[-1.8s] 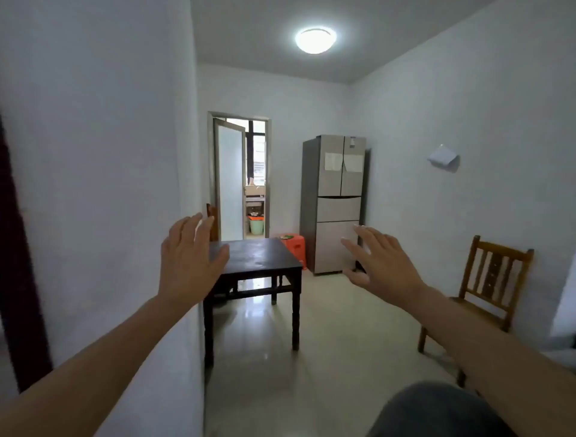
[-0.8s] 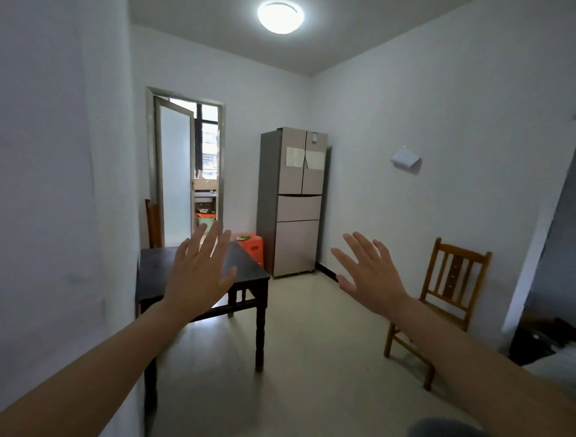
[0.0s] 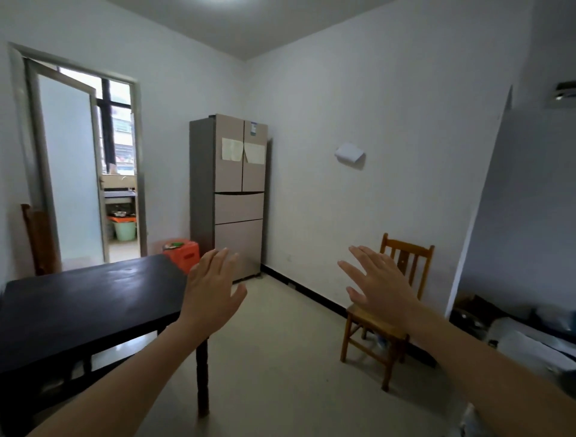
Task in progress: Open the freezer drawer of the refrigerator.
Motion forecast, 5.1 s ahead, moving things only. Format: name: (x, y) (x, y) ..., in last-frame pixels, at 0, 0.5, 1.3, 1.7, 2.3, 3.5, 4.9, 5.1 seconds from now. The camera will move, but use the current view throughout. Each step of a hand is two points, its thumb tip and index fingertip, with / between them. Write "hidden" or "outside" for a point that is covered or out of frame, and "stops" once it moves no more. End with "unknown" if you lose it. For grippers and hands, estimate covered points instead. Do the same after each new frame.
left hand: (241, 284)/(234, 267) (237, 275)/(229, 266) (311, 248)/(302, 244) (326, 242)/(315, 240) (303, 231)/(293, 231) (286, 215)/(276, 214) (238, 204)/(235, 204) (231, 206)/(228, 206)
right hand: (349, 294)/(344, 259) (322, 280)/(320, 260) (362, 261)/(364, 249) (372, 257)/(371, 244) (344, 236)/(344, 228) (310, 221)/(307, 215) (259, 211)/(257, 205) (252, 213)/(250, 207)

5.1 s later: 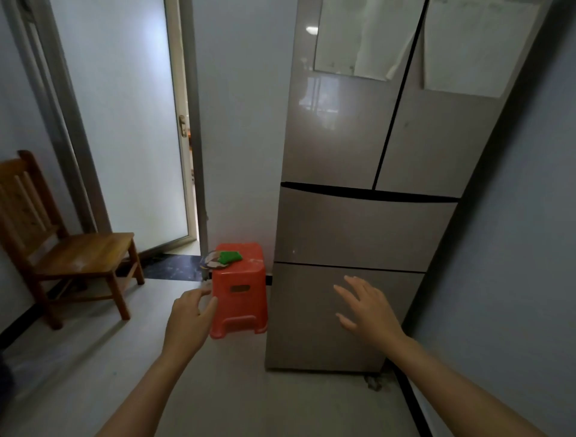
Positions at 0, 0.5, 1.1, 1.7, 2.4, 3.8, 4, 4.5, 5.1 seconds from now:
middle freezer compartment door: (360, 231) (360, 231) (360, 231) (357, 229) (350, 229) (449, 299) (465, 304) (486, 298) (490, 295)
left hand: (218, 295)/(214, 287) (208, 262)/(212, 263) (259, 219)/(262, 221) (284, 207)/(283, 198) (282, 212)/(287, 199) (475, 299)/(510, 267) (493, 301)/(528, 265) (543, 321)/outside (566, 321)/outside
right hand: (340, 328)/(339, 292) (303, 281)/(305, 262) (297, 227)/(299, 213) (302, 208)/(305, 193) (305, 221)/(312, 203) (514, 316)/(550, 316) (550, 335)/outside outside outside

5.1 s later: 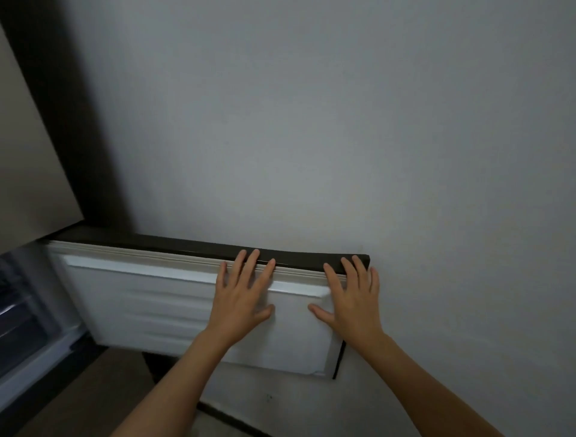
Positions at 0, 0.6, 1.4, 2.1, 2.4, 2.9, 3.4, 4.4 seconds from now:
middle freezer compartment door: (205, 302) (213, 280) stops
clear plastic freezer drawer: (18, 324) (18, 324) (18, 324) (18, 324) (18, 324) outside outside outside
left hand: (271, 316)/(272, 256) outside outside outside outside outside outside outside
right hand: (311, 297)/(328, 262) (207, 375)/(194, 327) outside/(24, 423) outside outside outside outside (57, 414)/(45, 416)

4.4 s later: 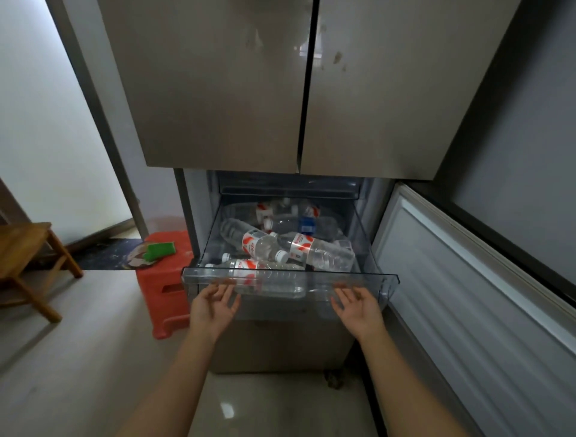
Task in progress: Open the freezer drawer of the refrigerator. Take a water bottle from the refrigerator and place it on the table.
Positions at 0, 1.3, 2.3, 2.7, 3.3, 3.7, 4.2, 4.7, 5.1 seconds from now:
clear plastic freezer drawer: (290, 266) (287, 253) stops
water bottle with red and white label: (315, 251) (315, 251) (323, 254) (353, 238) (356, 239) (354, 238) (356, 238) (343, 206) (267, 159)
water bottle with blue label: (303, 225) (303, 225) (303, 224) (304, 216) (309, 230) (319, 237) (303, 230) (280, 201) (185, 193)
left hand: (225, 289)/(223, 281) (244, 261)/(253, 258) (281, 229)/(274, 221) (300, 206)/(300, 191) (326, 216)/(311, 202) (337, 238)/(323, 204) (316, 231)/(298, 201) (289, 202)/(270, 169) (180, 184)/(148, 164)
right hand: (347, 288)/(344, 283) (321, 253)/(318, 250) (320, 265)/(328, 240) (342, 251)/(363, 232) (343, 251)/(367, 222) (340, 248)/(365, 221) (341, 248)/(365, 223) (328, 221)/(349, 184) (255, 181)/(275, 136)

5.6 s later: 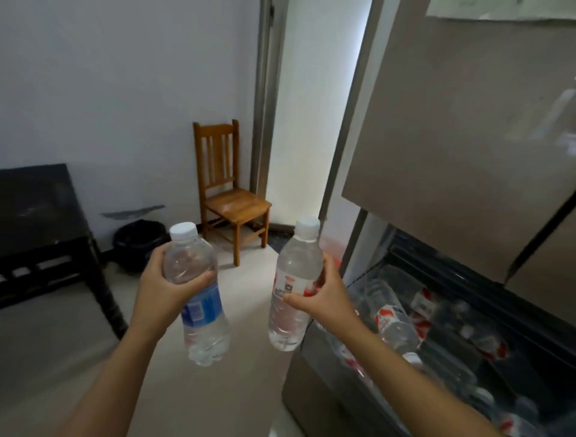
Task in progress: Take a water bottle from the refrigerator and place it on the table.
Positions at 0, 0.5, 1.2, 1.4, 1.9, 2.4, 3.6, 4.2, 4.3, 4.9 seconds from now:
water bottle with red and white label: (295, 287) (229, 371) outside hidden hidden hidden hidden outside outside outside
water bottle with blue label: (198, 296) outside hidden hidden hidden hidden hidden hidden hidden outside
left hand: (214, 275)/(190, 244) outside/(7, 408) unknown
right hand: (279, 297)/(303, 253) (211, 388)/(232, 319) outside unknown

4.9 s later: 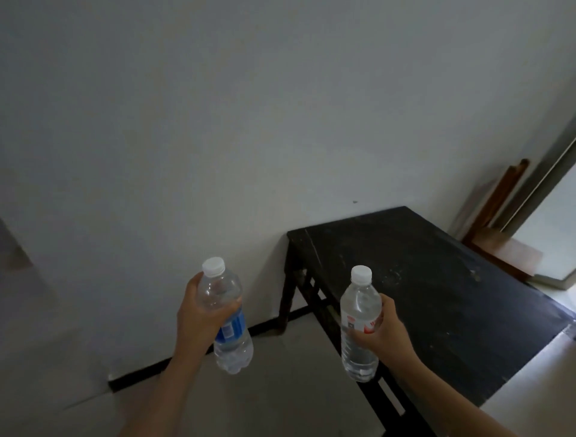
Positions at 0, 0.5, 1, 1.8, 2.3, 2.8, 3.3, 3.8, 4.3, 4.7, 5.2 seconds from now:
water bottle with red and white label: (360, 324) (382, 268) (381, 250) (357, 210) (353, 206) (344, 201) stops
water bottle with blue label: (225, 316) (285, 252) (305, 232) (329, 204) stops
left hand: (246, 298)/(215, 271) (299, 243)/(282, 222) (316, 229)/(300, 210) (340, 205)/(329, 192) (339, 205)/(326, 195) (336, 204)/(323, 193) (336, 205)/(320, 193) (331, 211)/(319, 195) (314, 206)/(302, 205) (335, 203)/(329, 202) (360, 230)/(367, 227)
right hand: (345, 332)/(369, 293) (370, 273)/(390, 251) (372, 252)/(388, 237) (349, 212)/(365, 204) (346, 207)/(360, 201) (337, 202)/(350, 198) (337, 198)/(349, 197) (355, 209)/(361, 197) (352, 215)/(352, 203) (372, 222)/(378, 211) (371, 292)/(397, 289)

